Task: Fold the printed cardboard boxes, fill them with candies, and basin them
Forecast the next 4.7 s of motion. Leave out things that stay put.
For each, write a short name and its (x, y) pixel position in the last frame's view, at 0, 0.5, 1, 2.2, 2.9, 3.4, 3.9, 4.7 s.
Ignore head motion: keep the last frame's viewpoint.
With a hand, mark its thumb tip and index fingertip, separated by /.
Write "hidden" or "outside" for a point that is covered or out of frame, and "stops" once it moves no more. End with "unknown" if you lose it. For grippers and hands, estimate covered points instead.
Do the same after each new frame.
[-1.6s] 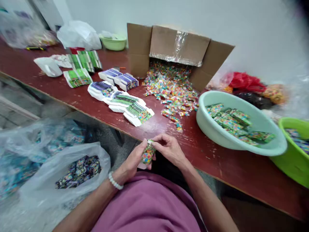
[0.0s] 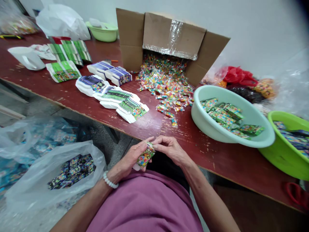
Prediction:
green printed candy box: (146, 156) (144, 156) (143, 156) (119, 172) (139, 155) (143, 153) (138, 158) (139, 157)
colorful candy packet: (174, 122) (174, 122) (174, 122) (164, 127) (146, 150) (146, 147) hidden hidden
left hand: (149, 143)/(152, 138) (146, 142)/(149, 137) (147, 143)/(150, 137) (124, 175)/(125, 170) (144, 159)/(146, 151) (148, 160)/(150, 150) (143, 143)/(147, 142) (140, 137)/(151, 138)
right hand: (152, 147)/(152, 148) (153, 146)/(152, 149) (152, 146)/(152, 151) (166, 128)/(166, 127) (150, 147)/(149, 140) (152, 145)/(149, 145) (147, 148)/(145, 140) (144, 148)/(140, 148)

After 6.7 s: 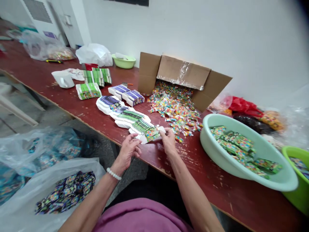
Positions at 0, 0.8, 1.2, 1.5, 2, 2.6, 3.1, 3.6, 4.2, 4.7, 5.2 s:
green printed candy box: (151, 134) (169, 184) (170, 178) (169, 192) (163, 180) (164, 175) (164, 186) (162, 187) (162, 182) (158, 184) (129, 203)
colorful candy packet: (179, 139) (179, 139) (179, 139) (179, 139) (179, 139) (179, 139) (179, 139) (179, 139) (179, 139) (182, 139) (177, 149)
left hand: (141, 140)/(137, 135) (162, 190)/(173, 181) (165, 185)/(171, 189) (172, 201)/(170, 202) (170, 189)/(166, 189) (163, 171)/(151, 151) (161, 172)/(160, 165) (155, 163)/(162, 171) (155, 160)/(163, 171) (158, 174)/(158, 171) (125, 207)/(131, 201)
right hand: (159, 130)/(160, 130) (167, 157)/(163, 150) (163, 170)/(165, 162) (164, 178)/(170, 180) (163, 173)/(165, 163) (165, 164)/(167, 154) (165, 164)/(165, 164) (163, 166)/(158, 167) (161, 165)/(158, 165) (177, 143)/(174, 141) unknown

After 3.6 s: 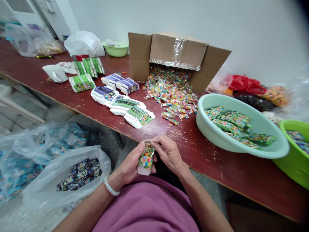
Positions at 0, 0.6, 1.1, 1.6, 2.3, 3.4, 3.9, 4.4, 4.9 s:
green printed candy box: (146, 157) (147, 155) (147, 157) (126, 176) (149, 156) (146, 161) stops
colorful candy packet: (173, 121) (173, 121) (175, 121) (170, 130) (158, 148) (157, 147) (157, 147) (157, 147) (155, 150)
left hand: (146, 141)/(154, 149) (146, 139)/(156, 149) (150, 151)/(151, 150) (124, 180)/(130, 176) (152, 161)/(156, 151) (152, 150)/(156, 149) (152, 150)/(157, 149) (152, 151)/(157, 149) (152, 148)/(157, 148)
right hand: (153, 143)/(148, 144) (151, 143)/(149, 144) (170, 125)/(168, 124) unknown

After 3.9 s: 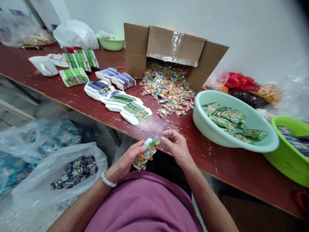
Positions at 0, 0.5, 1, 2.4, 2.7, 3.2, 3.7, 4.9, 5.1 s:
green printed candy box: (144, 157) (144, 157) (144, 155) (142, 161) (140, 163) (140, 164) (140, 154) hidden hidden
green printed candy box: (137, 112) (137, 112) (137, 112) (137, 112) (137, 112) (137, 112) (137, 112) (141, 121) (132, 137)
left hand: (149, 146)/(154, 145) (149, 147)/(154, 145) (148, 144)/(154, 144) (148, 149)/(151, 147) (142, 142)/(152, 145) (141, 140)/(154, 144) (143, 135)/(150, 132) (127, 117)/(128, 114) (133, 129)/(149, 140)
right hand: (160, 137)/(162, 135) (160, 137)/(163, 135) (157, 140)/(159, 137) (147, 151)/(149, 146) (146, 154)/(144, 155) (146, 151)/(145, 152) (138, 164)/(140, 139) (149, 112)/(150, 114) (142, 121)/(143, 121)

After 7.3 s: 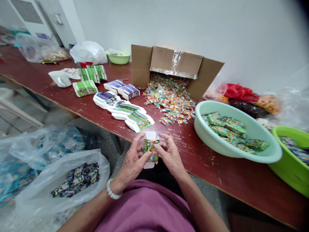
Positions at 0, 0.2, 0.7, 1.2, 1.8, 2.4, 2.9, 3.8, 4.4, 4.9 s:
green printed candy box: (151, 150) (150, 151) (151, 160) (148, 160) (149, 159) (146, 166) (130, 175) (144, 160) stops
colorful candy packet: hidden hidden hidden (165, 121) (165, 121) (163, 120) (174, 125) hidden hidden hidden
left hand: (153, 152)/(146, 135) (153, 151)/(149, 138) (154, 154)/(154, 145) (147, 143)/(156, 154) (148, 144)/(158, 151) (151, 159)/(151, 158) (129, 180)/(130, 174) (148, 147)/(155, 152) (146, 143)/(156, 149) (147, 144)/(153, 152)
right hand: (154, 145)/(157, 137) (155, 144)/(155, 140) (155, 147)/(154, 143) (154, 148)/(151, 151) (154, 148)/(152, 152) (166, 123)/(163, 119) (174, 124)/(172, 126) (158, 144)/(157, 142) (149, 153)/(146, 155) (148, 154)/(147, 155)

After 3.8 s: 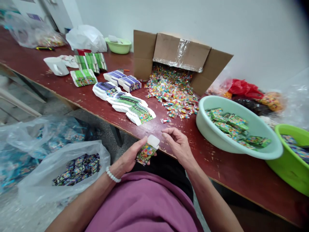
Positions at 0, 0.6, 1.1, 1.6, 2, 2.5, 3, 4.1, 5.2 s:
green printed candy box: (146, 152) (145, 155) (145, 154) (180, 124) hidden hidden hidden hidden hidden
green printed candy box: (142, 113) (142, 113) (142, 113) (142, 113) (142, 113) (142, 115) (143, 147) (148, 149) (148, 144)
left hand: (150, 140)/(156, 145) (147, 136)/(157, 142) (148, 137)/(154, 145) (144, 132)/(152, 135) (149, 143)/(149, 140) (139, 136)/(139, 134) (144, 145)/(157, 149) (152, 153)/(156, 158) (150, 142)/(147, 133)
right hand: (160, 137)/(159, 135) (151, 146)/(147, 147) (150, 147)/(148, 148) (176, 131)/(187, 113) (158, 117)/(162, 108) (151, 115)/(155, 115) (152, 134)/(153, 134) (153, 152)/(152, 147) (153, 137)/(153, 135)

